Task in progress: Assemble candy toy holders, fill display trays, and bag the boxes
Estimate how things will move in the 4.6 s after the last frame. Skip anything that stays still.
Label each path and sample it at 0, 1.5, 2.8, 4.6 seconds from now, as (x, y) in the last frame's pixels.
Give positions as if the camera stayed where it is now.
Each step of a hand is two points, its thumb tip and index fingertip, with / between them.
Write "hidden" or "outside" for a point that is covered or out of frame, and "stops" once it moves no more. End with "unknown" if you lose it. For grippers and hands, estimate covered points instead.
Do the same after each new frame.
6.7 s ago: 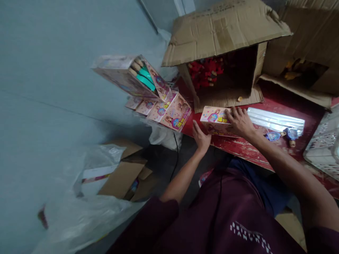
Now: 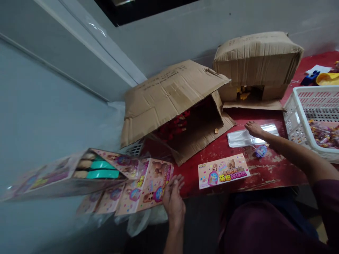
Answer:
clear plastic packaging bag: (249, 137) (213, 135) (244, 149) hidden
right hand: (248, 129)/(246, 128) (254, 126)/(253, 129) (245, 150)/(243, 154) unknown

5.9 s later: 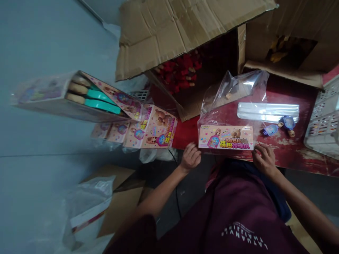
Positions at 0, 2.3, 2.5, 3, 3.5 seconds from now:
pink candy toy display box: (226, 138) (238, 138) (236, 144) stops
clear plastic packaging bag: (229, 109) (235, 131) (234, 138) (232, 140) (222, 146)
left hand: (199, 153)/(201, 154) (215, 135)/(210, 127) (208, 131)/(207, 135) (191, 124)/(192, 122) (178, 128)/(170, 122)
right hand: (254, 151)/(251, 152) (253, 146)/(266, 148) (264, 140)/(268, 143) (271, 127)/(283, 102) (203, 121)/(194, 115)

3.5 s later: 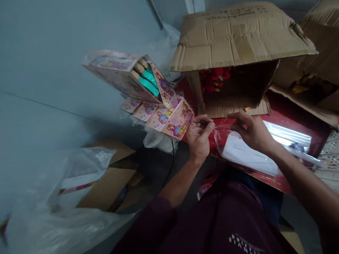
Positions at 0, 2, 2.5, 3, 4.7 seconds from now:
clear plastic packaging bag: (248, 151) (252, 154) (250, 151) (250, 150) (259, 150)
left hand: (215, 125)/(207, 118) (226, 129)/(229, 129) (219, 125)/(220, 126) (216, 122)/(216, 124) (229, 156)/(223, 155)
right hand: (233, 125)/(227, 119) outside unknown

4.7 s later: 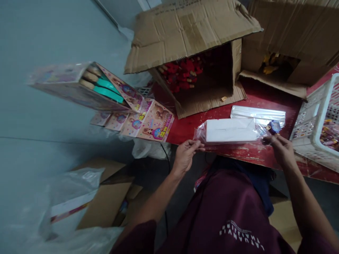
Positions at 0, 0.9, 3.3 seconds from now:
pink candy toy display box: (231, 131) (229, 124) (13, 108)
clear plastic packaging bag: (231, 133) (229, 126) (46, 107)
left hand: (201, 143)/(198, 145) (222, 140)/(218, 130) (5, 121)/(50, 114)
right hand: (266, 140)/(264, 139) (239, 143)/(237, 136) (65, 110)/(75, 99)

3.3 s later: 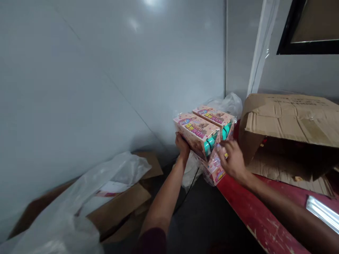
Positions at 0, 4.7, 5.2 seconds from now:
flat white and pink box blank: (103, 196) (118, 189) (101, 185)
large translucent white plastic bag: (79, 205) (66, 220) (36, 227)
left hand: (175, 130)/(185, 131) (105, 193)/(100, 188) (77, 193)/(81, 190)

